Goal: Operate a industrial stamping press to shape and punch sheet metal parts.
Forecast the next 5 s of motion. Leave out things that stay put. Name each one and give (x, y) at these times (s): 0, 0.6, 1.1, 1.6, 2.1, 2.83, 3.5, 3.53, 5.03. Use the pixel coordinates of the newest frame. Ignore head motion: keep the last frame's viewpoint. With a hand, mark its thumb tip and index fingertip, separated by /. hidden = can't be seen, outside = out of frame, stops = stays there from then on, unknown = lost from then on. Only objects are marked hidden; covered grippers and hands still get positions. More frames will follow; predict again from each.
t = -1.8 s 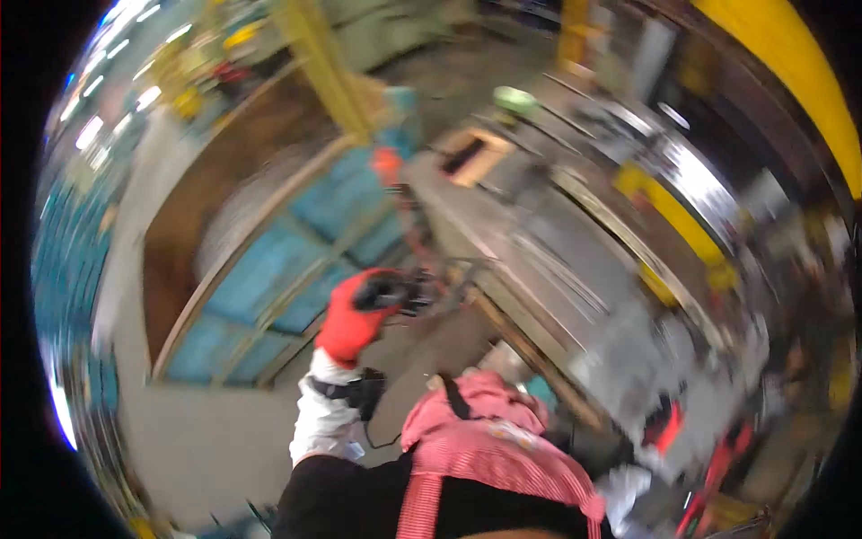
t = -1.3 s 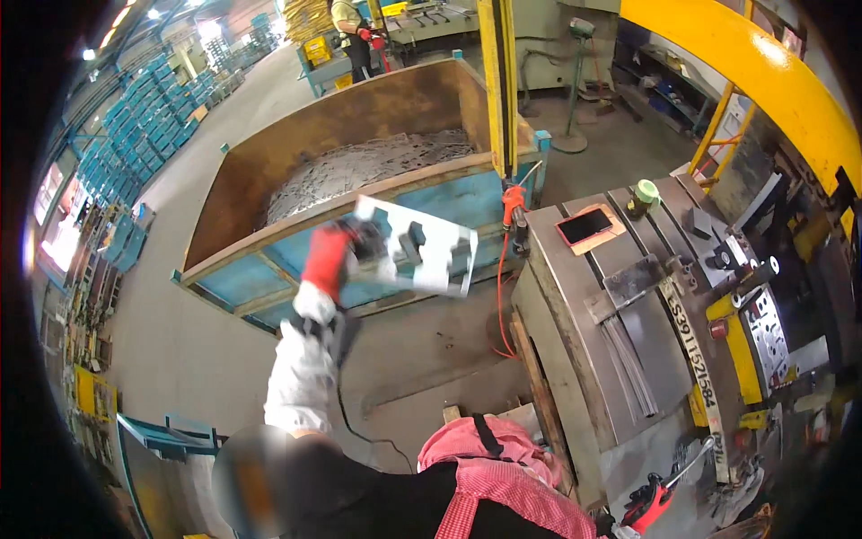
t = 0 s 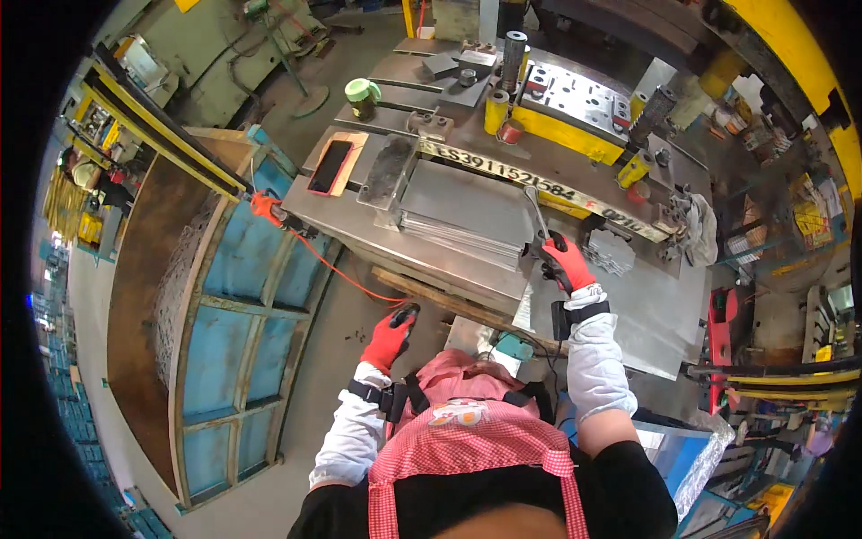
metal pickup tool with round head: (541, 222) (546, 259) (602, 271) (614, 237) (603, 218) (602, 217) (603, 221) (603, 221) (587, 214)
rectangular metal sheet: (465, 205) (462, 220) (567, 155) (583, 141) (576, 132) (576, 131) (578, 130) (576, 129) (559, 122)
left hand: (412, 316)/(409, 310) (453, 238)/(468, 248) (541, 159)/(550, 155) (550, 164)/(562, 168) (544, 151)/(560, 167) (548, 149)/(567, 168) (546, 150)/(566, 164) (547, 151)/(567, 165) (526, 146)/(543, 156)
right hand: (542, 248)/(545, 245) (553, 301)/(554, 283) (595, 326)/(597, 291) (610, 281)/(610, 253) (601, 260)/(596, 246) (599, 255)/(599, 253) (601, 253)/(600, 248) (603, 253)/(603, 252) (583, 254)/(571, 246)

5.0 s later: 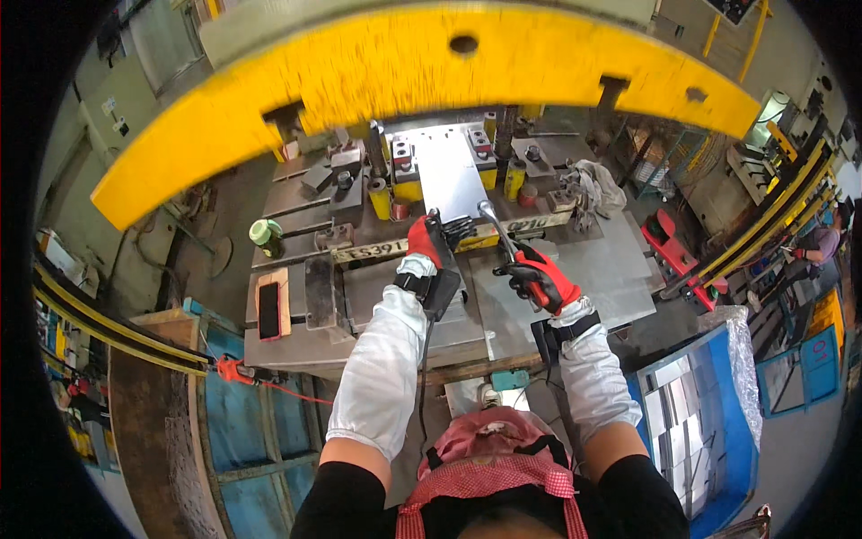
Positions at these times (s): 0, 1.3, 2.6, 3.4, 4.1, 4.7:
metal pickup tool with round head: (505, 239) (564, 283) (596, 297) (591, 290) stops
rectangular metal sheet: (448, 178) (465, 173) (453, 159) stops
left hand: (432, 211)/(449, 212) (440, 213)/(461, 215) (433, 188)/(446, 188) (418, 336)/(409, 317) (406, 369)/(397, 344) (404, 368)/(397, 343)
right hand: (518, 271)/(506, 270) (572, 310)/(569, 298) (596, 318)/(592, 326) (597, 300)/(583, 306) stops

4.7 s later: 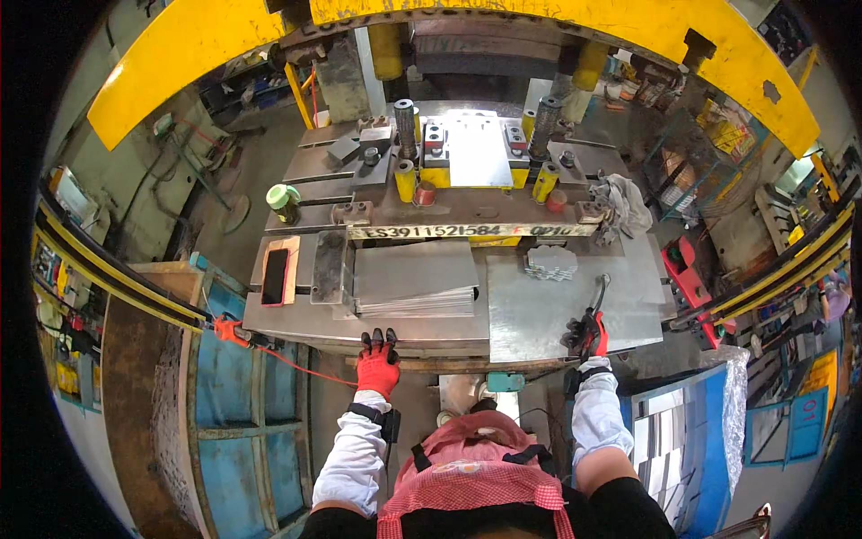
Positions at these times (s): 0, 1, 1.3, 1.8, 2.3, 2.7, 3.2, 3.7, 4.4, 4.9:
metal pickup tool with round head: (598, 302) (598, 303) (598, 303) (604, 301) (499, 152) (575, 201) (586, 283) (517, 299) (507, 160) (600, 246)
rectangular metal sheet: (478, 150) (478, 150) (478, 150) (478, 150) (478, 150) (486, 149) (454, 175) (478, 275) (484, 170) (479, 170)
small stamped metal part: hidden hidden hidden hidden (468, 125) (543, 156) (553, 257) (562, 254) hidden hidden
left hand: (395, 358)/(390, 332) (395, 357)/(389, 337) (395, 358)/(389, 335) (394, 357)/(389, 335) (422, 329)/(408, 317) (465, 199)/(480, 195) (424, 208)/(420, 195) (447, 238)/(454, 225) (459, 214)/(481, 212) (463, 212)/(477, 211)
right hand: (593, 314)/(588, 317) (590, 314)/(588, 317) (591, 313)/(587, 317) (592, 317)/(589, 315) (515, 177)/(510, 170) (573, 247)/(572, 228) (585, 318)/(587, 297) (553, 341)/(540, 297) (514, 176)/(510, 179) (581, 274)/(589, 260)

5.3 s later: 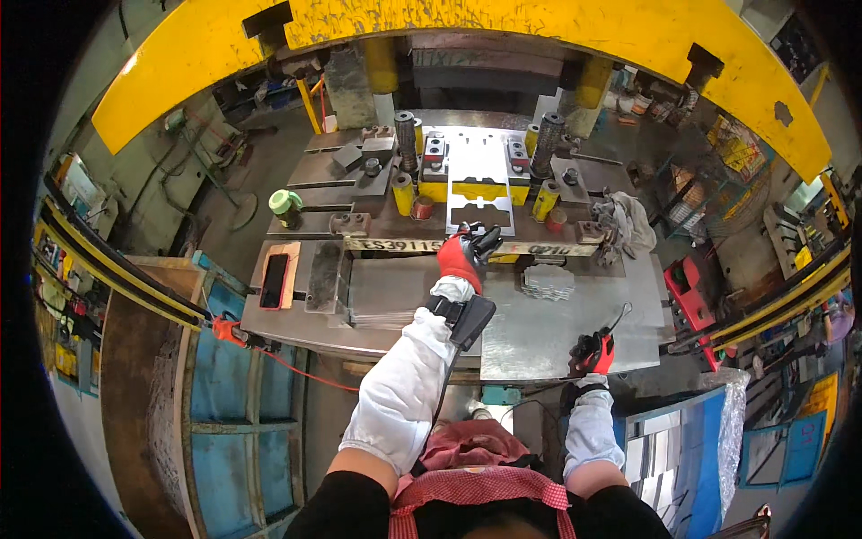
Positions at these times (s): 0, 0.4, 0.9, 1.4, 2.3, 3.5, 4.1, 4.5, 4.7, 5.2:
metal pickup tool with round head: (613, 327) (612, 325) (614, 326) (613, 325) (510, 188) (566, 299) (478, 266) (514, 338) (545, 311) (527, 260)
rectangular metal sheet: (478, 182) (476, 181) (479, 181) (478, 192) (476, 213) (166, 428) hidden hidden hidden hidden
rectangular metal sheet: (399, 284) (399, 284) (399, 284) (399, 284) (399, 284) (399, 284) (402, 276) (404, 297) (466, 223) (488, 185)
small stamped metal part: hidden hidden hidden hidden (481, 150) (547, 273) stops
left hand: (462, 222)/(477, 224) (463, 222)/(476, 226) (462, 222)/(476, 223) (467, 226)/(480, 225) (465, 273)/(476, 266) (231, 398)/(237, 391) (405, 315)/(422, 305) (426, 338)/(427, 327) (452, 255)/(455, 244) (461, 202)/(470, 201)
right hand: (602, 332)/(597, 339) (599, 332)/(597, 336) (600, 335)/(600, 338) (599, 334)/(597, 337) (511, 230)/(509, 211) (556, 334)/(558, 308) (499, 302)/(492, 282) (541, 371)/(530, 339) (552, 362)/(545, 328) (537, 300)/(531, 290)

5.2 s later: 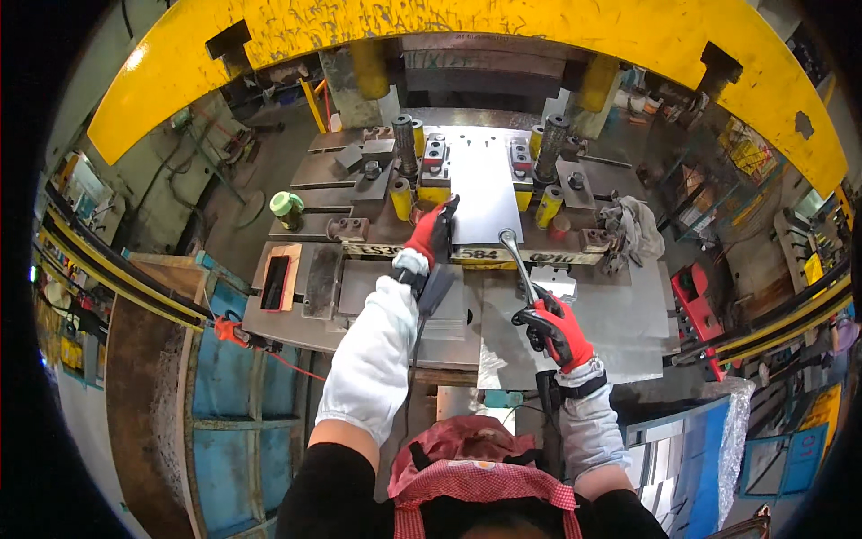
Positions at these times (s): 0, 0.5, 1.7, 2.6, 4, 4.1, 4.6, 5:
metal pickup tool with round head: (523, 271) (514, 268) (613, 340) (612, 336) (566, 270) (574, 313) (563, 310) (570, 314)
rectangular metal sheet: (483, 191) (471, 194) (472, 191) hidden (467, 196) (472, 193) (471, 168) (475, 169)
small stamped metal part: hidden hidden hidden hidden (537, 219) (550, 279) (546, 280) (554, 283)
left hand: (456, 208)/(466, 207) (460, 228)/(483, 237) (460, 223)/(481, 226) (470, 234)/(475, 226) (450, 232)/(476, 241) (451, 230)/(480, 240) (452, 194)/(471, 197) (483, 235)/(489, 236)
right hand: (532, 313)/(526, 302) (524, 308)/(523, 306) (599, 347)/(594, 354) (596, 346)/(595, 351) (561, 292)/(558, 275) (572, 344)/(568, 328) (562, 340)/(560, 327) (563, 340)/(561, 328)

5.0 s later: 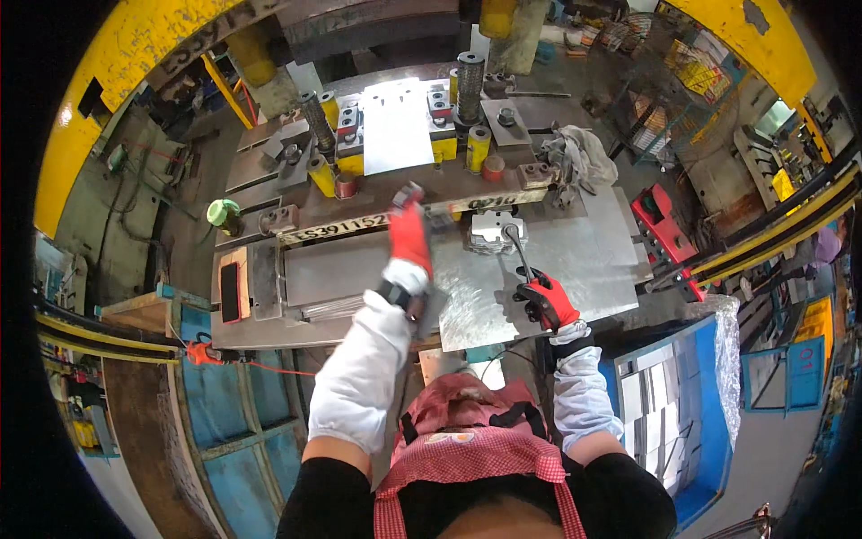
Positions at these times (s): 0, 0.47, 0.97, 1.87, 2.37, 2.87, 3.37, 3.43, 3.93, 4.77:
metal pickup tool with round head: (523, 257) (523, 262) (546, 245) (589, 284) (585, 282) (586, 281) (587, 282) (585, 282) (581, 280) (417, 121)
small stamped metal part: (497, 228) (494, 232) (482, 240) stops
left hand: (410, 194)/(417, 193) (477, 242)/(465, 232) (423, 295)/(411, 278) (340, 363)/(315, 346) (336, 358)/(315, 332) (332, 355)/(316, 330) (335, 357)/(319, 334) (333, 356)/(317, 332) (330, 356)/(315, 333) (386, 302)/(379, 290)
right hand: (520, 286)/(517, 273) (526, 289)/(521, 276) (551, 278)/(537, 268) (570, 303)/(587, 294) (567, 302)/(584, 294) (567, 302)/(581, 294) (569, 302)/(581, 297) (568, 301)/(579, 295) (564, 302)/(579, 292) (438, 158)/(433, 152)

